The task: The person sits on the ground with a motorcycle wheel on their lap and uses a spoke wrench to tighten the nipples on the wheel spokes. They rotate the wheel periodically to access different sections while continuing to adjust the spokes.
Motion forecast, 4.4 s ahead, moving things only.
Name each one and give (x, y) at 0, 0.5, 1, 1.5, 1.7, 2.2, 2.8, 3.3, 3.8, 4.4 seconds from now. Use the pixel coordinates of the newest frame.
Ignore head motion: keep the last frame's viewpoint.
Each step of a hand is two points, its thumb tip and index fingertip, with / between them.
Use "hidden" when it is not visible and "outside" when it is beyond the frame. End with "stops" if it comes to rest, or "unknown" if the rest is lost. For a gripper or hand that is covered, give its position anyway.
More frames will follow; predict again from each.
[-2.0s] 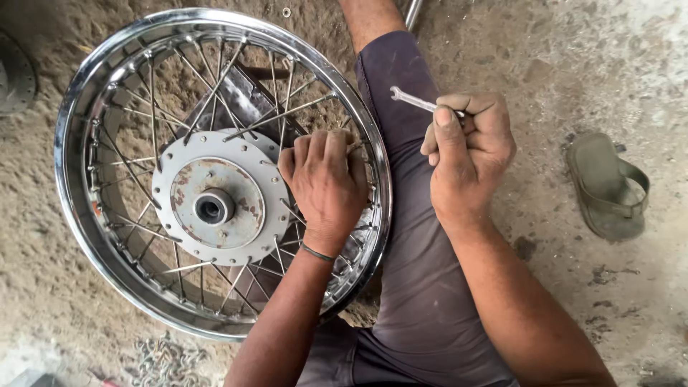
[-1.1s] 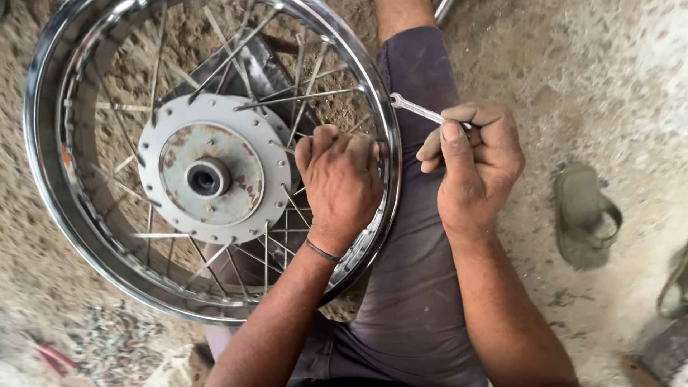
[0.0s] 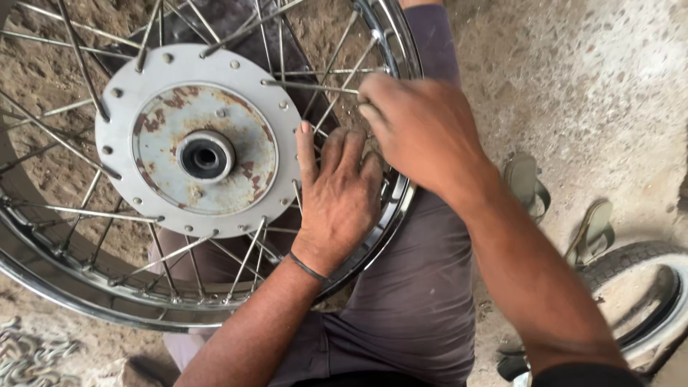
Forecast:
small silver spoke wrench: (413, 176) (405, 181) (415, 177) (425, 173) (409, 174) (406, 176) (400, 114) (411, 176) (398, 114) (406, 152)
right hand: (370, 104)/(381, 100) (412, 198)/(419, 193) (399, 152)/(407, 145) (427, 178)/(431, 165) (419, 197)/(418, 183) (417, 194)/(418, 184) (382, 119)/(386, 111) (420, 190)/(425, 187) (386, 116)/(394, 108) (406, 168)/(412, 165)

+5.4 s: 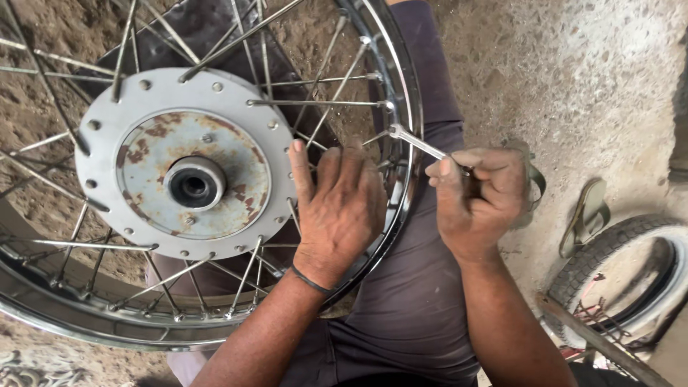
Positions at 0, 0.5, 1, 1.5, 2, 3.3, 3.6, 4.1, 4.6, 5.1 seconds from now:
small silver spoke wrench: (429, 148) (432, 149) (417, 140) (388, 137) hidden (400, 129) (405, 126) (397, 120) (418, 60) (425, 113)
chrome spoked motorcycle wheel: (192, 172) (195, 175) (212, 170) (195, 158) (198, 156) (193, 158) stops
left hand: (374, 178)/(365, 160) (376, 172)/(366, 148) (364, 125)/(356, 128) (340, 85)/(336, 94) (335, 93)/(342, 88) (325, 93)/(355, 83) (330, 91)/(345, 89) stops
right hand: (448, 158)/(465, 157) (448, 158)/(466, 155) (411, 155)/(423, 159) (381, 156)/(391, 159) (374, 29)/(375, 20) (407, 131)/(416, 134) (410, 133)/(420, 138) (404, 129)/(412, 133) (426, 62)/(435, 62) (400, 78)/(403, 68)

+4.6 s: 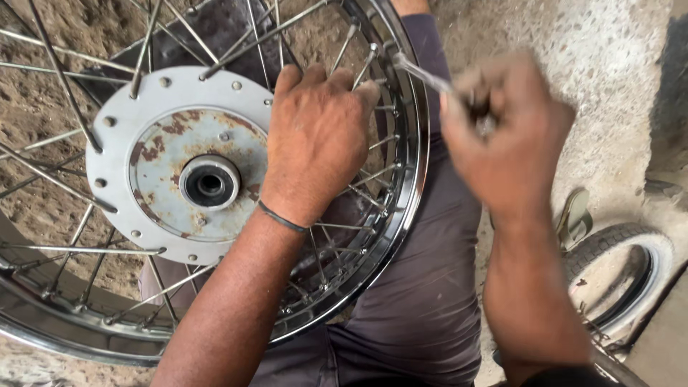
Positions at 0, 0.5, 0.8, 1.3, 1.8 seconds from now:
small silver spoke wrench: (439, 84) (446, 136) (431, 86) (421, 142) (397, 146)
right hand: (446, 85)/(456, 87) (421, 101)/(426, 93) (450, 50)/(451, 52) (420, 150)/(433, 156) (387, 162)/(399, 161)

